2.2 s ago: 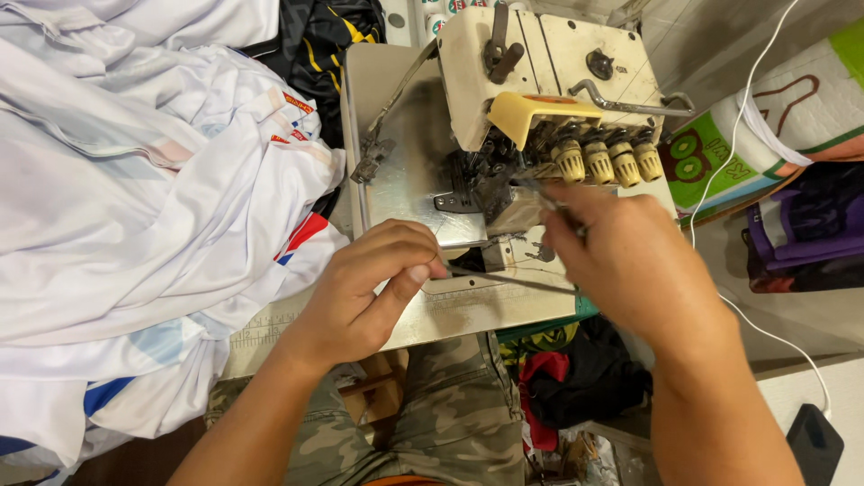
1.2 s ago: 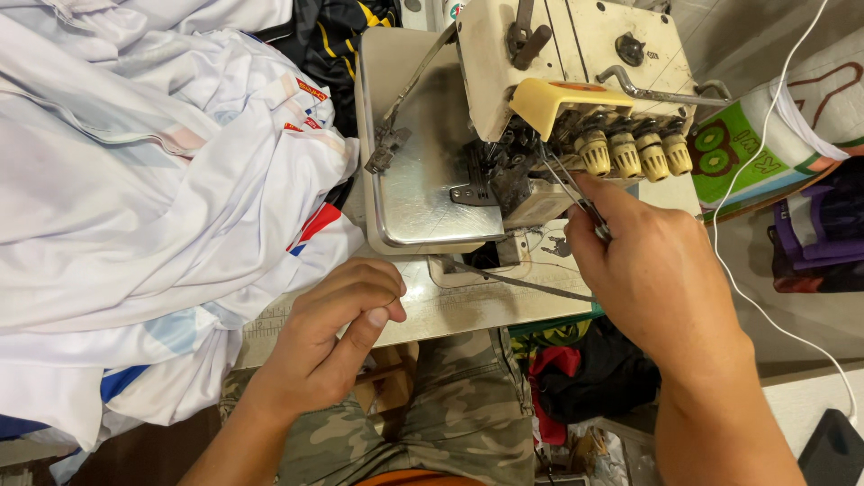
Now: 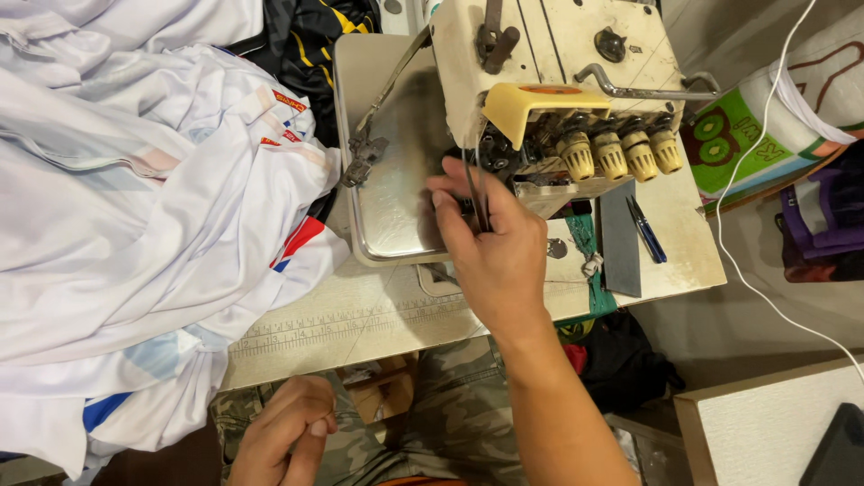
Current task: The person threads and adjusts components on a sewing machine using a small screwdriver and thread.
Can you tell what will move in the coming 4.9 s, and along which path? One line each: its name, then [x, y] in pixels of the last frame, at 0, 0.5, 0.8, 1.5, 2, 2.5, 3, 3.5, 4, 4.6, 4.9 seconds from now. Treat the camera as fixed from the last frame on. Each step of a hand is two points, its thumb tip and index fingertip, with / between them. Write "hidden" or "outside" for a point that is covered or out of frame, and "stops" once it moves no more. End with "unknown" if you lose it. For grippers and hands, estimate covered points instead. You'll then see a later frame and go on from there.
metal tweezers: [478, 192] [486, 216] [503, 237] [495, 291] [527, 274] [537, 246] [559, 249] stops
blue thread snips: [647, 231] [647, 231] [647, 231] [647, 231] [647, 231] [647, 231] [647, 231] [724, 218] [679, 153] [676, 148] [674, 145]
thin dark thread: hidden hidden hidden [430, 326] [455, 306] [477, 289] [478, 297] [465, 296] [462, 295] [459, 298] [450, 302]
left hand: [321, 413]/[329, 438] [356, 426]/[359, 448] [356, 413]/[359, 428] [379, 329]/[394, 311] [463, 267]/[467, 259] [433, 296]/[444, 290] [425, 310]/[440, 305] [419, 307]/[431, 306] stops
right hand: [445, 198]/[447, 165] [466, 213]/[473, 204] [481, 226]/[486, 222] [492, 306]/[491, 314] [525, 288]/[523, 272] [522, 261]/[530, 234] [657, 241]/[667, 222] [741, 230]/[731, 209] [669, 159]/[680, 144] [665, 152]/[674, 140] [662, 149]/[671, 137]

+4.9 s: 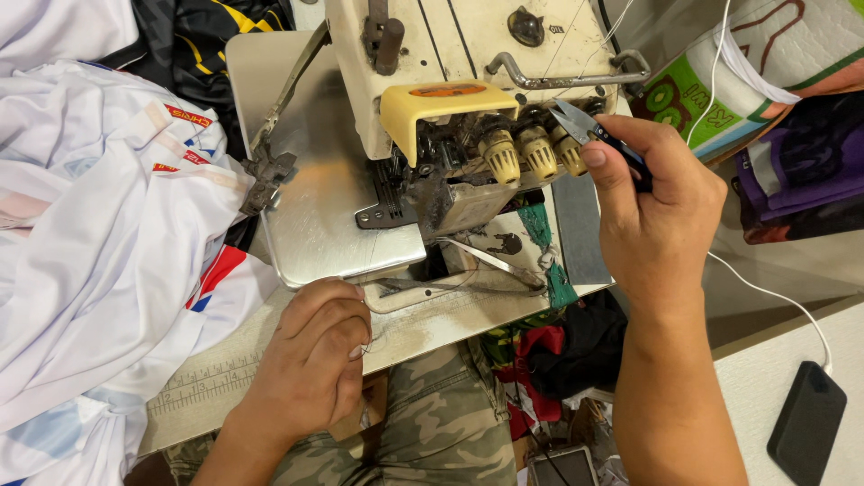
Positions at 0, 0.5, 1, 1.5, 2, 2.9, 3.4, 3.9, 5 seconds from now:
blue thread snips: [603, 138] [598, 132] [599, 137] [604, 130] [608, 132] [614, 225] [605, 245] stops
thin dark thread: [382, 332] [381, 334] [382, 334] [384, 334] [386, 335] [389, 357] [372, 358] [338, 318] [332, 346]
left hand: [350, 348]/[363, 339] [351, 347]/[365, 337] [350, 347]/[365, 338] [350, 348]/[365, 339] [350, 349]/[366, 340] [329, 384]/[346, 378] [318, 368]/[332, 363] [309, 339]/[316, 321] [281, 329]/[303, 306]
right hand: [593, 142]/[603, 127] [589, 135]/[599, 121] [593, 137]/[599, 126] [594, 136]/[606, 120] [600, 133]/[613, 124] [616, 226]/[624, 223] [501, 200]/[496, 197] [490, 192]/[487, 186] [483, 168]/[485, 165]

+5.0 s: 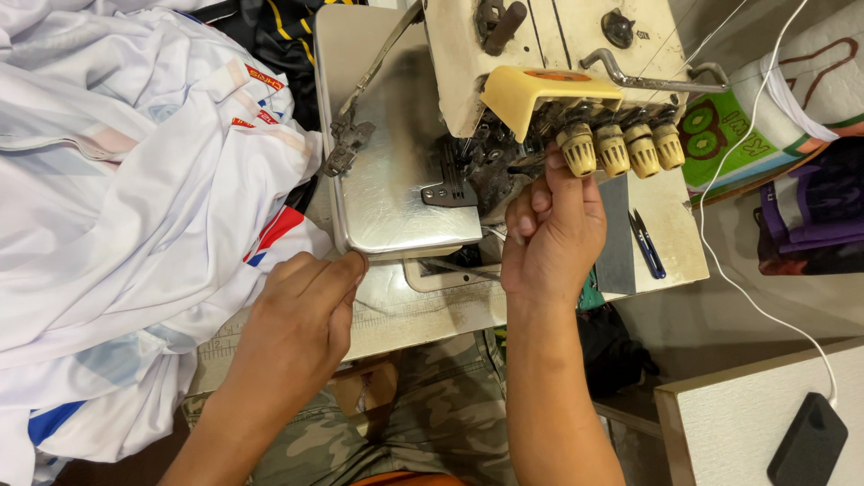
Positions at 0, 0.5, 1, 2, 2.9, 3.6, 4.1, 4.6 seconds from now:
thin dark thread: [385, 312] [372, 305] hidden hidden [411, 316] [416, 306] [398, 347] [411, 350]
left hand: [337, 290]/[362, 270] [345, 277]/[343, 264] [368, 277]/[370, 265] [352, 297]/[363, 288] [364, 302]/[366, 295] [350, 363]/[356, 370] [341, 428]/[365, 413] [379, 414]/[389, 406]
right hand: [553, 157]/[553, 156] [618, 199]/[616, 193] [682, 44]/[689, 71] [701, 31]/[696, 59] [504, 192]/[516, 164] [472, 265]/[461, 256] [438, 300]/[423, 285] [442, 292]/[416, 296]

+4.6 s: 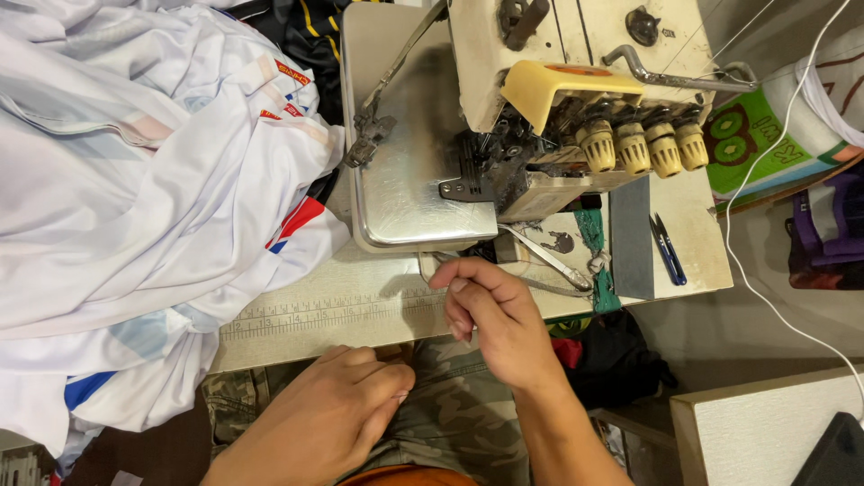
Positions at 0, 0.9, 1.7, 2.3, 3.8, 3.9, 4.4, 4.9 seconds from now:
blue thread snips: [668, 250] [668, 250] [668, 250] [668, 250] [703, 238] [688, 256] [462, 360] [676, 244]
thin dark thread: [427, 337] [426, 338] [441, 343] [451, 346] [430, 218] [436, 212] [434, 220] [475, 182]
left hand: [393, 398]/[403, 391] [401, 361]/[413, 357] [469, 172]/[478, 169] [437, 428]/[434, 433] [395, 342]/[399, 344] [396, 342]/[399, 345] [399, 354]/[408, 347] [423, 401]/[434, 404]
right hand: [459, 282]/[433, 284] [460, 348]/[433, 366] [472, 377]/[450, 393] [507, 357]/[491, 323] [697, 251]/[702, 244] [690, 267]/[683, 248] [454, 365]/[459, 342] [669, 243]/[687, 228]

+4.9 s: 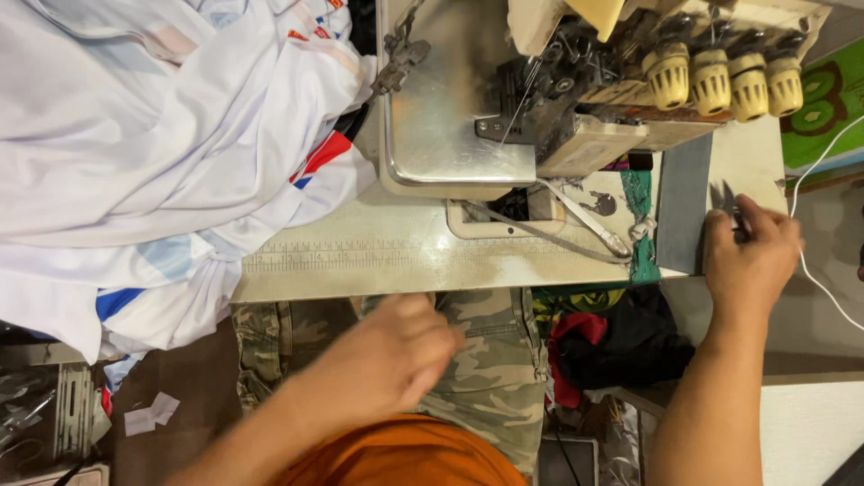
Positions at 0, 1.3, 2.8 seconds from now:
metal tweezers: [585, 216] [582, 210] [535, 139]
left hand: [440, 348]/[451, 353] [466, 121]/[466, 119] [404, 251]/[415, 247]
right hand: [724, 212]/[748, 197] [592, 232]/[600, 215] [562, 173]/[568, 156]

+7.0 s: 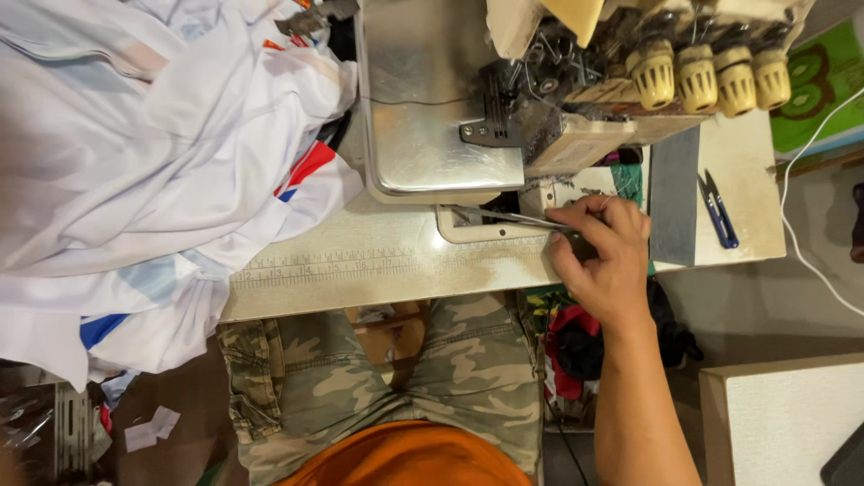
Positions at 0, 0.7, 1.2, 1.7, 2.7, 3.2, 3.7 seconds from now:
metal tweezers: [520, 219] [526, 217] [542, 222] stops
thin dark thread: [405, 103] [428, 72] [337, 83] [258, 92] [339, 87] [294, 110] [253, 130]
left hand: [130, 38]/[142, 15] outside/[267, 21] unknown
right hand: [555, 236]/[549, 215] [585, 241]/[578, 227] [666, 279]/[654, 254] [842, 297]/[850, 270] [696, 105]/[688, 122] [699, 125]/[700, 126] [723, 199]/[719, 191]

